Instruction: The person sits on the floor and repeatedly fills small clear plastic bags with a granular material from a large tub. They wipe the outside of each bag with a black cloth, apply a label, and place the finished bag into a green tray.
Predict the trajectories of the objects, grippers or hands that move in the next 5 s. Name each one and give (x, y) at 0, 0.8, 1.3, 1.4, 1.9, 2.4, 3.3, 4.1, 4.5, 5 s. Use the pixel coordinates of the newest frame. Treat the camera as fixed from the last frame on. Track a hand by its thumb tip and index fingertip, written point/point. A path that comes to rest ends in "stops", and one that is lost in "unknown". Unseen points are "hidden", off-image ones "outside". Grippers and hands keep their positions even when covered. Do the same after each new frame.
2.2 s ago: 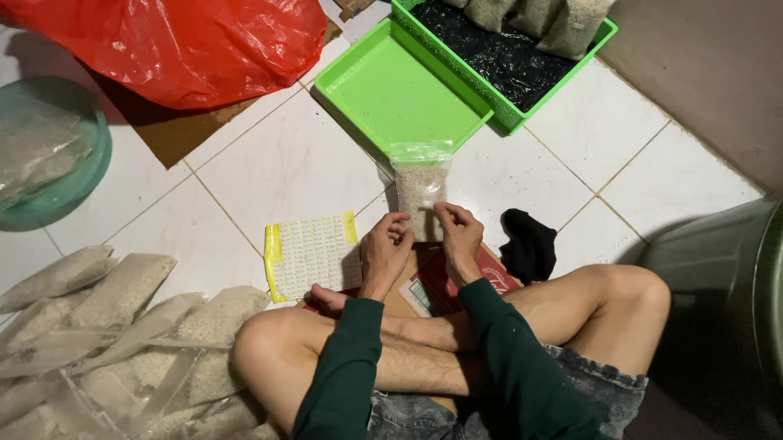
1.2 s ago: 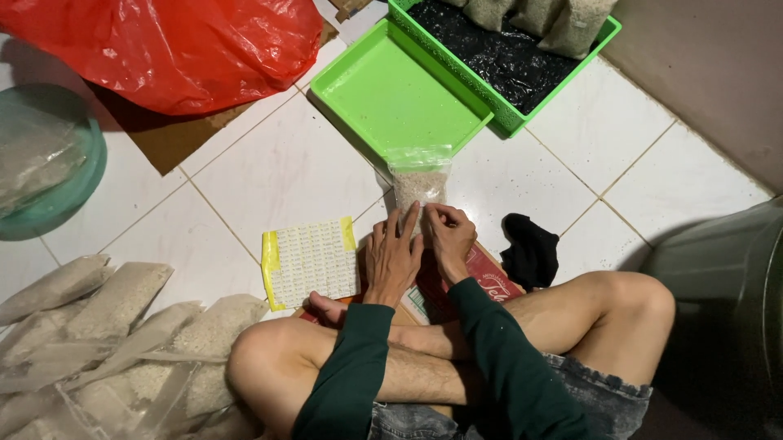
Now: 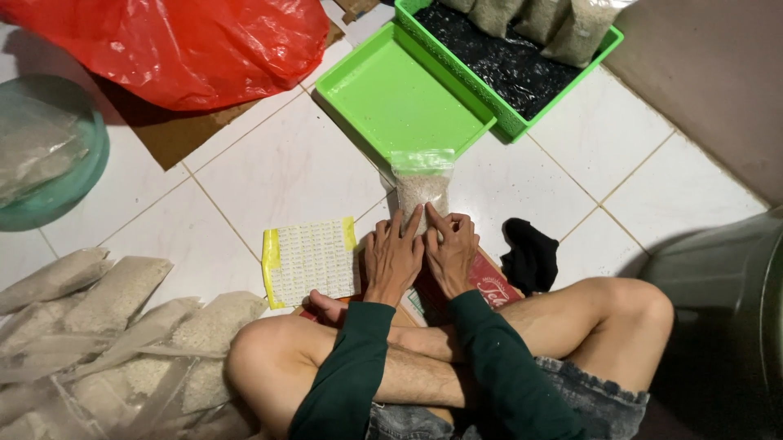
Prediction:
clear zip bag of grains: (422, 196) (423, 200) (423, 200) (422, 199) (423, 202) (425, 213) (416, 217) (443, 215) (500, 72) (548, 12)
left hand: (418, 235)/(420, 210) (420, 235)/(401, 202) (424, 239)/(397, 216) (426, 241)/(396, 217) (425, 249)/(396, 219) (427, 257)/(400, 225) (419, 224)/(390, 218) (410, 222)/(402, 214) (417, 235)/(404, 220) (420, 229)/(426, 232)
right hand: (434, 229)/(429, 207) (444, 226)/(453, 200) (427, 225)/(452, 206) (427, 224)/(453, 206) (427, 223)/(448, 205) (428, 221)/(445, 207) (433, 221)/(440, 209) (431, 231)/(446, 206) (475, 98)/(506, 73) (517, 24)/(555, 17)

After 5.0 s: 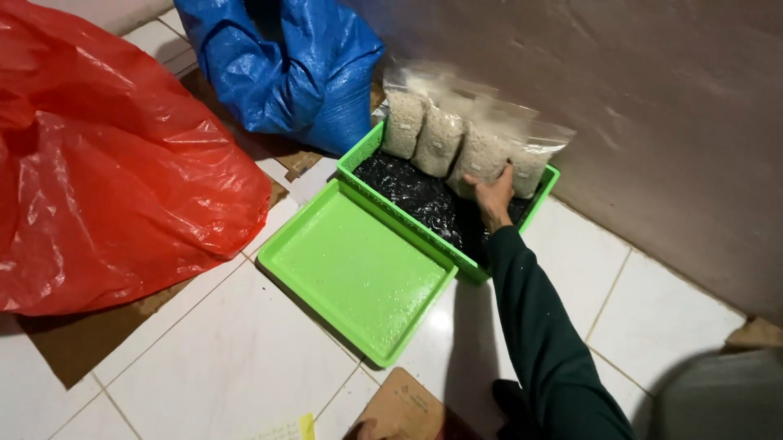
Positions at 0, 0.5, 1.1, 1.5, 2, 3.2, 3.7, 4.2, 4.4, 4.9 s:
clear zip bag of grains: (487, 153) (485, 156) hidden hidden hidden (508, 209) stops
left hand: (397, 422)/(404, 423) outside/(406, 432) outside outside outside outside outside/(405, 428) outside/(375, 411) outside/(365, 402) outside/(367, 395)
right hand: (460, 172)/(495, 161) (476, 179)/(508, 172) outside outside outside outside outside (462, 411)/(466, 384) (474, 404)/(482, 368) (462, 421)/(465, 343)

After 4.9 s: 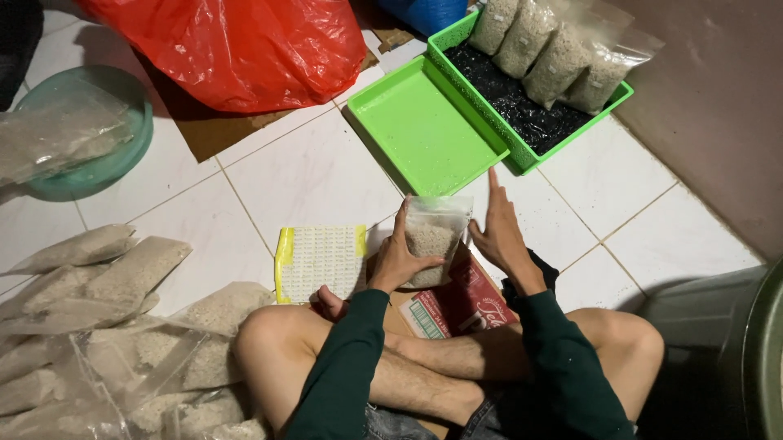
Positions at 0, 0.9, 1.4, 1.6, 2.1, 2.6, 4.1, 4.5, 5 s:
clear zip bag of grains: (433, 241) (429, 246) (429, 246) (429, 246) (429, 248) (423, 249) (408, 253) (414, 250) (401, 257)
left hand: (448, 259)/(407, 192) (448, 261)/(411, 195) (449, 263)/(412, 196) (449, 263)/(414, 196) (446, 263)/(413, 197) (429, 268)/(417, 197) (409, 268)/(418, 210) (409, 263)/(415, 229) (405, 275)/(410, 221)
right hand: (473, 226)/(491, 169) (481, 214)/(503, 187) (482, 220)/(500, 191) (479, 228)/(501, 187) (483, 226)/(500, 189) (461, 225)/(466, 181) (435, 226)/(432, 180) (438, 224)/(434, 197) (431, 227)/(430, 187)

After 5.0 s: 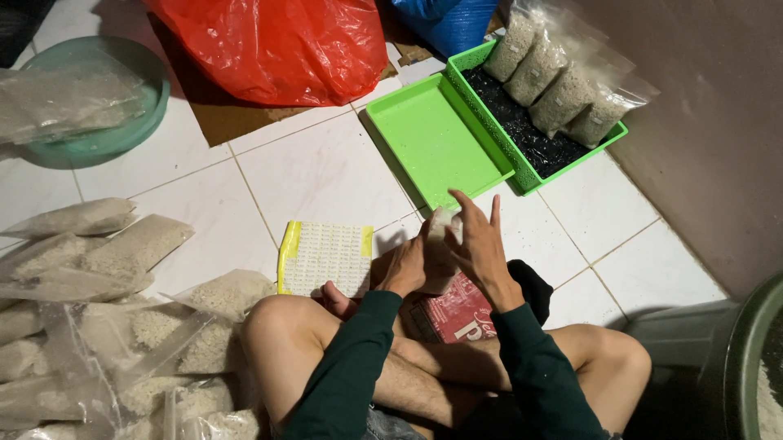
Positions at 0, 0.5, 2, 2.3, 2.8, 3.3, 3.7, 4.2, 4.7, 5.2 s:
clear zip bag of grains: (440, 249) (439, 249) (450, 252) (449, 254) (451, 252) (450, 253) (455, 250) (478, 268) (452, 266) (442, 254)
left hand: (418, 275)/(428, 225) (418, 274)/(432, 217) (456, 275)/(429, 217) (455, 276)/(426, 220) (456, 277)/(426, 219) (454, 276)/(426, 219) (459, 271)/(437, 215) (457, 289)/(460, 239) (452, 262)/(436, 245) (444, 247)/(427, 236)
right hand: (447, 232)/(451, 194) (445, 231)/(453, 188) (495, 236)/(505, 212) (497, 244)/(521, 206) (496, 235)/(522, 216) (499, 239)/(520, 215) (481, 250)/(499, 224) (475, 276)/(494, 255) (469, 255)/(485, 242) (475, 239)/(503, 196)

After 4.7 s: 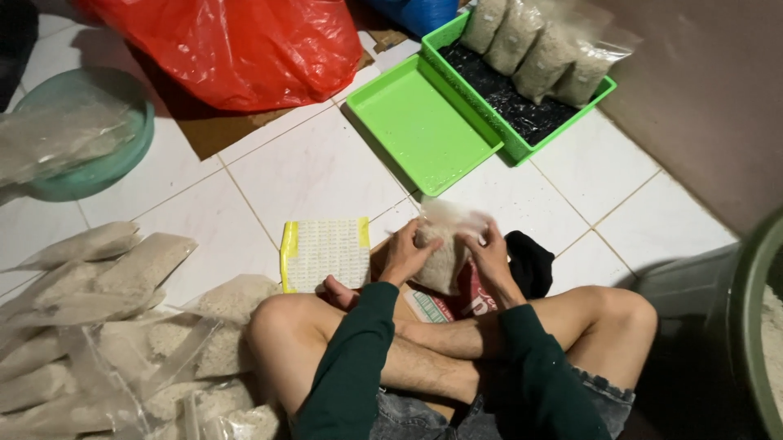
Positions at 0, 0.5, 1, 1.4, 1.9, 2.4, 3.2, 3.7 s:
clear zip bag of grains: (445, 244) (434, 234) (433, 235) (433, 234) (434, 234) (429, 235) (435, 236) (436, 235)
left hand: (444, 241)/(428, 226) (434, 227)/(417, 218) (429, 233)/(419, 219) (434, 230)/(420, 220) (433, 230)/(420, 220) (417, 240)/(415, 220) (436, 229)/(421, 218) (435, 232)/(423, 220)
right hand: (460, 232)/(476, 217) (463, 215)/(485, 168) (453, 207)/(465, 169) (453, 217)/(470, 170) (457, 213)/(468, 175) (431, 212)/(442, 176) (464, 216)/(473, 172) (471, 217)/(491, 181)

